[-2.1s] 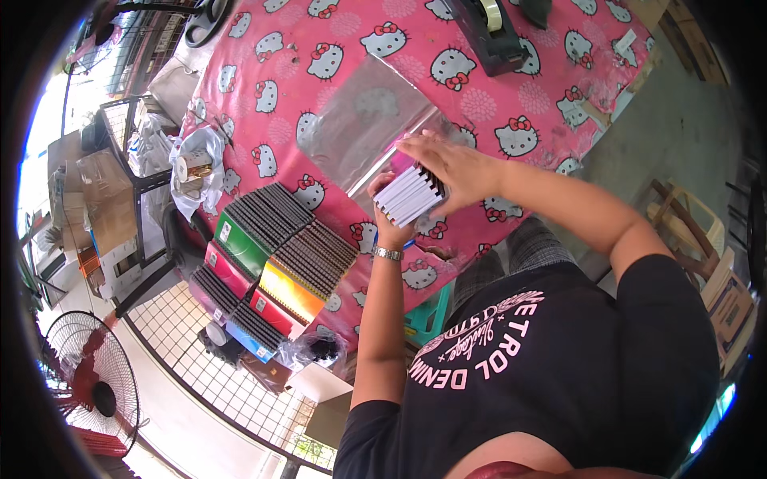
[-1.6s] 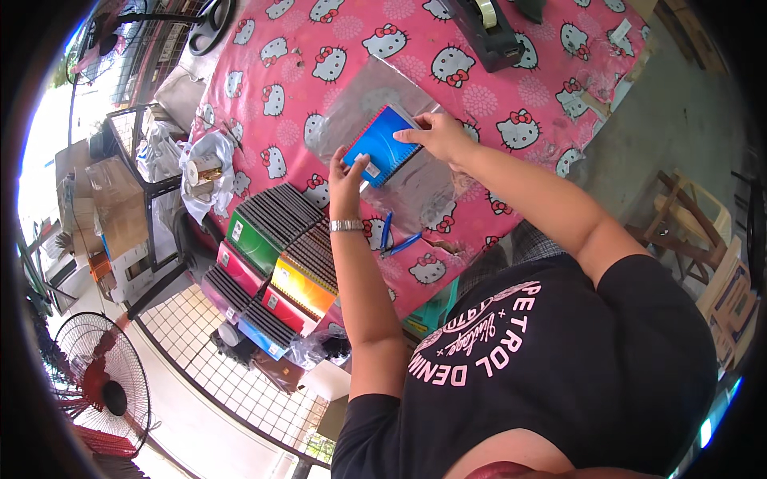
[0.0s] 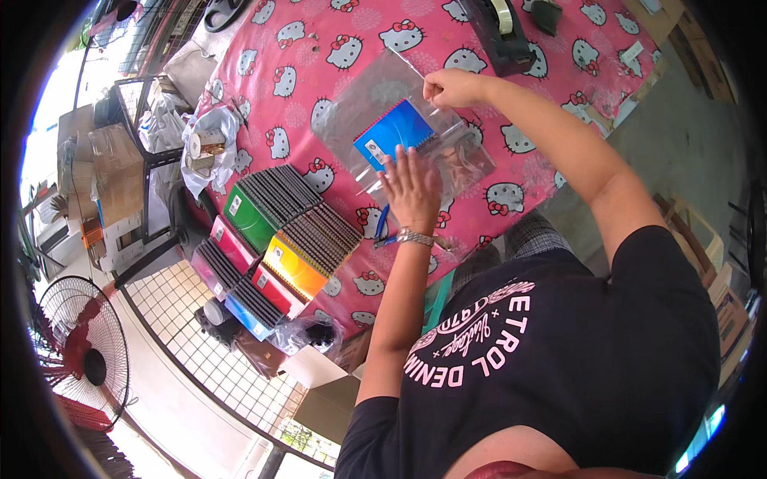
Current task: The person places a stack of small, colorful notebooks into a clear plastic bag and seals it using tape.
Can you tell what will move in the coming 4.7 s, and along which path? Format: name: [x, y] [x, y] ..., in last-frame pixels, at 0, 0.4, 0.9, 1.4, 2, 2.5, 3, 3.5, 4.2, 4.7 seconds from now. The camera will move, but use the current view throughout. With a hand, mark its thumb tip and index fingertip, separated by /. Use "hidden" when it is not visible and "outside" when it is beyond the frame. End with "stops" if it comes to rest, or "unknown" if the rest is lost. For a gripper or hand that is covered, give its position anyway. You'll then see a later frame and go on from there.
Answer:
stack of small spiral notebooks: [393, 137] [391, 136] [394, 137] [377, 140] [398, 127] [392, 129] [390, 133] [392, 139] [392, 134] [418, 180]
clear plastic wrapper: [405, 141] [399, 133] [390, 133] [380, 141] [401, 130] [399, 127] [397, 130] [395, 139] [395, 135] [424, 184]
left hand: [421, 174]/[395, 153] [437, 166]/[404, 143] [437, 168]/[410, 142] [366, 143]/[352, 130] [379, 140]/[367, 122] [379, 145]/[378, 142] [396, 153]/[380, 132] [398, 161]/[387, 139] [375, 155]/[356, 145] [345, 159]/[383, 166]
right hand: [429, 102]/[425, 99] [393, 90]/[394, 88] [359, 92]/[362, 91] [375, 142]/[363, 128] [417, 86]/[416, 79] [391, 191]/[382, 151] [517, 50]/[513, 56] [377, 136]/[381, 129] [417, 153]/[430, 138] [463, 147]/[443, 171]

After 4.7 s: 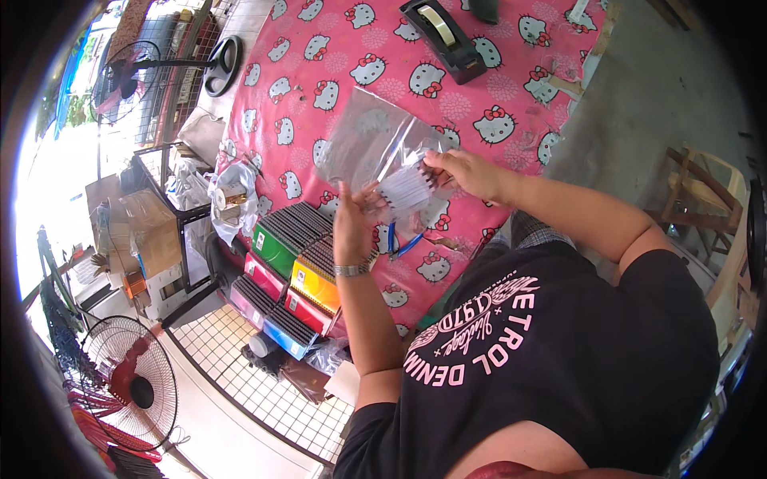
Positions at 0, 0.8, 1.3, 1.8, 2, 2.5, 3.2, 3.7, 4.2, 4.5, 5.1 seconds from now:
stack of small spiral notebooks: [405, 189] [416, 185] [418, 182] [422, 192] [421, 191] [426, 171] [421, 178] [415, 188] [416, 197] stops
clear plastic wrapper: [403, 189] [416, 185] [418, 182] [419, 187] [418, 189] [424, 171] [419, 179] [415, 188] [416, 197] stops
left hand: [341, 185]/[377, 185] [398, 198]/[402, 170] [404, 190]/[407, 170] [409, 211]/[411, 187] [417, 204]/[410, 193] [416, 195]/[403, 186] [412, 195]/[401, 174] [413, 232]/[415, 223] [415, 211]/[389, 188] [372, 214]/[368, 199] [403, 199]/[399, 185]
right hand: [430, 150]/[424, 176] [433, 180]/[409, 162] [429, 178]/[411, 161] [446, 194]/[436, 186] [433, 199]/[431, 188] [464, 47]/[468, 53] [418, 182]/[418, 158] [423, 206]/[388, 184] [424, 196]/[411, 152] [439, 166]/[419, 145] [422, 190]/[413, 185]

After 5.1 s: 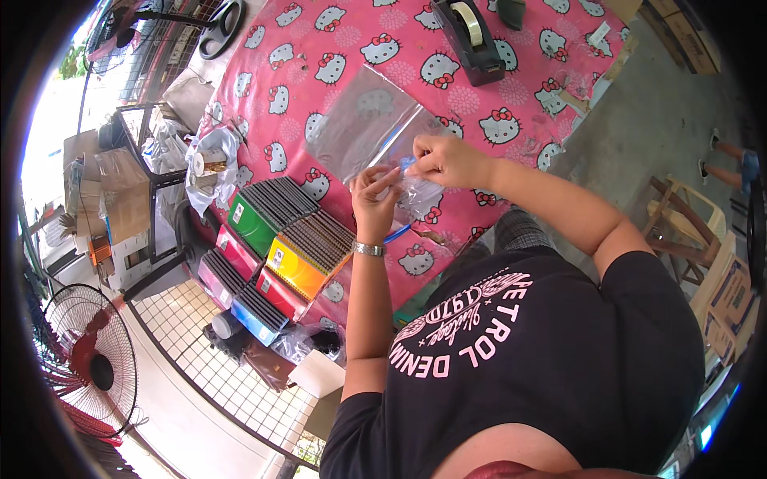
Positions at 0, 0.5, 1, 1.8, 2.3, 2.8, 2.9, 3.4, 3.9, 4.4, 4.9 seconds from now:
stack of small spiral notebooks: [415, 189] [415, 189] [419, 185] [420, 176] [418, 178] [414, 183] [427, 156] outside outside stops
clear plastic wrapper: [412, 187] [413, 189] [417, 185] [417, 177] [416, 178] [414, 183] [427, 156] outside outside stops
left hand: [397, 186]/[396, 171] [412, 206]/[411, 191] [414, 199]/[400, 181] [401, 192]/[393, 178] [399, 190]/[391, 176] [423, 215]/[398, 181] [434, 209]/[397, 178] [454, 197]/[444, 178] [437, 216]/[425, 202] [224, 314]/[219, 311] [225, 266]/[212, 277]
right hand: [421, 178]/[412, 172] [436, 201]/[427, 192] [419, 183]/[422, 176] [497, 104]/[498, 105] [409, 175]/[408, 151] [433, 194]/[417, 161] [445, 176]/[432, 131] outside outside [356, 63]/[352, 20] [229, 229]/[228, 215]

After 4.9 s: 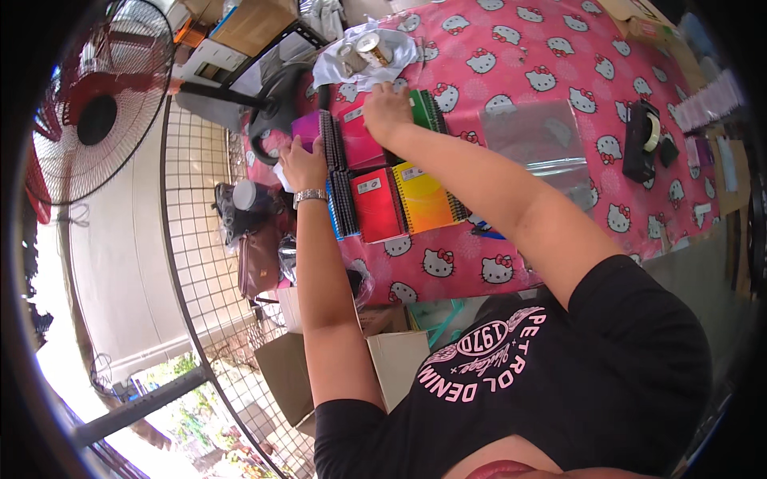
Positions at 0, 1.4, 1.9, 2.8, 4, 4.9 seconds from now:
stack of small spiral notebooks: [308, 132] [389, 238] [413, 279] [399, 284] [545, 224] [547, 204]
left hand: [323, 140]/[296, 139] [355, 249]/[355, 226] [394, 281]/[388, 264] [373, 293]/[381, 275] [517, 217]/[533, 205] [554, 220]/[545, 182]
right hand: [366, 111]/[373, 100] [366, 120]/[387, 77] [431, 189]/[442, 161] [367, 188]/[363, 157] [571, 234]/[586, 167] [548, 220]/[563, 181]

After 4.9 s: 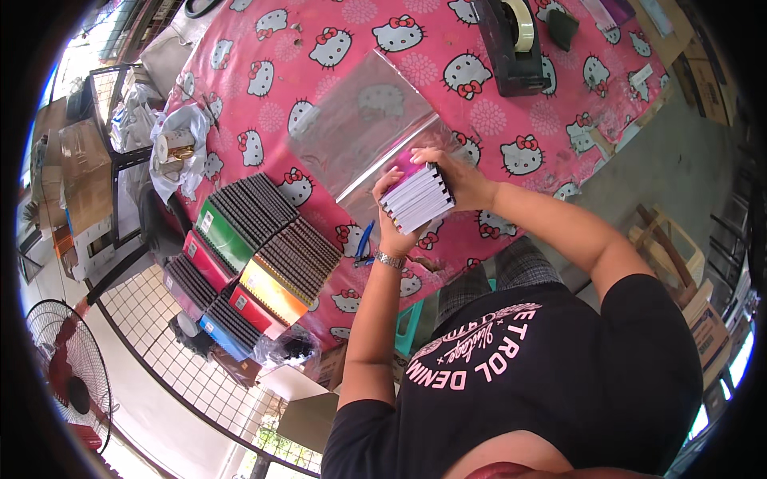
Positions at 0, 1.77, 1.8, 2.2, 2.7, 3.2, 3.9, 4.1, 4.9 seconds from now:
stack of small spiral notebooks: [416, 196] [380, 150] stops
clear plastic wrapper: [374, 138] [389, 164] [388, 162] [389, 161] [390, 164] [389, 162] [385, 161] [390, 156] [384, 147]
blue-handled pliers: [364, 249] [369, 247] [369, 246] [366, 255] [361, 265] [364, 263] [376, 256] stops
left hand: [435, 207]/[399, 176] [365, 246]/[359, 237] [365, 247]/[359, 238] [363, 252]/[357, 243] [363, 263]/[355, 255] [364, 262]/[358, 255] [341, 201]/[342, 202] [327, 199]/[314, 199] [438, 185]/[405, 153]
right hand: [429, 208]/[418, 162] [402, 228]/[404, 219] [403, 227]/[405, 219] [397, 241]/[397, 233] [392, 245]/[391, 238] [388, 242]/[382, 232] [431, 164]/[418, 150] [433, 122]/[424, 111] [358, 74]/[360, 69]

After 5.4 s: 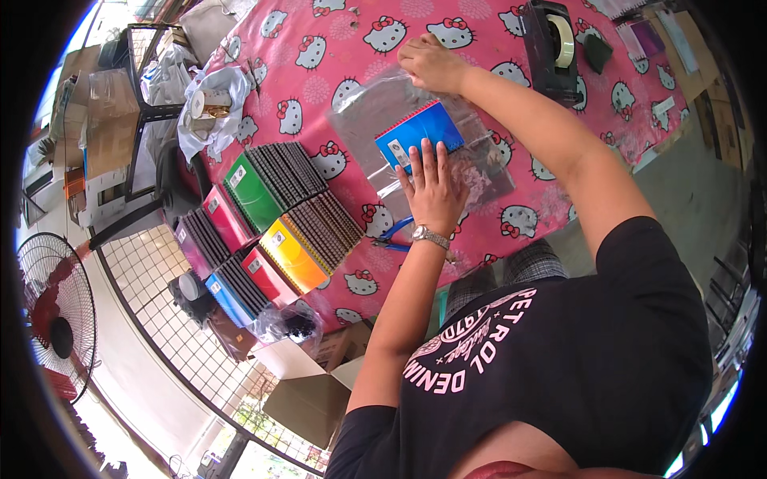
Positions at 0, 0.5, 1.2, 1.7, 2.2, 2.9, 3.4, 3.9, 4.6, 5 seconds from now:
stack of small spiral notebooks: [420, 134] [420, 134] [415, 136] [420, 132] [416, 127] [404, 135] [410, 137] [415, 138] [406, 138] [451, 192]
clear plastic wrapper: [419, 137] [421, 134] [415, 133] [424, 133] [417, 128] [413, 134] [411, 134] [416, 138] [409, 136] [449, 189]
right hand: [412, 75]/[406, 69] [402, 67]/[391, 61] [402, 89]/[395, 84] [433, 134]/[426, 129] [430, 140]/[420, 130] [444, 170]/[449, 127] [559, 117]/[557, 121] [429, 145]/[436, 135] [414, 118]/[418, 104] [484, 161]/[479, 175]

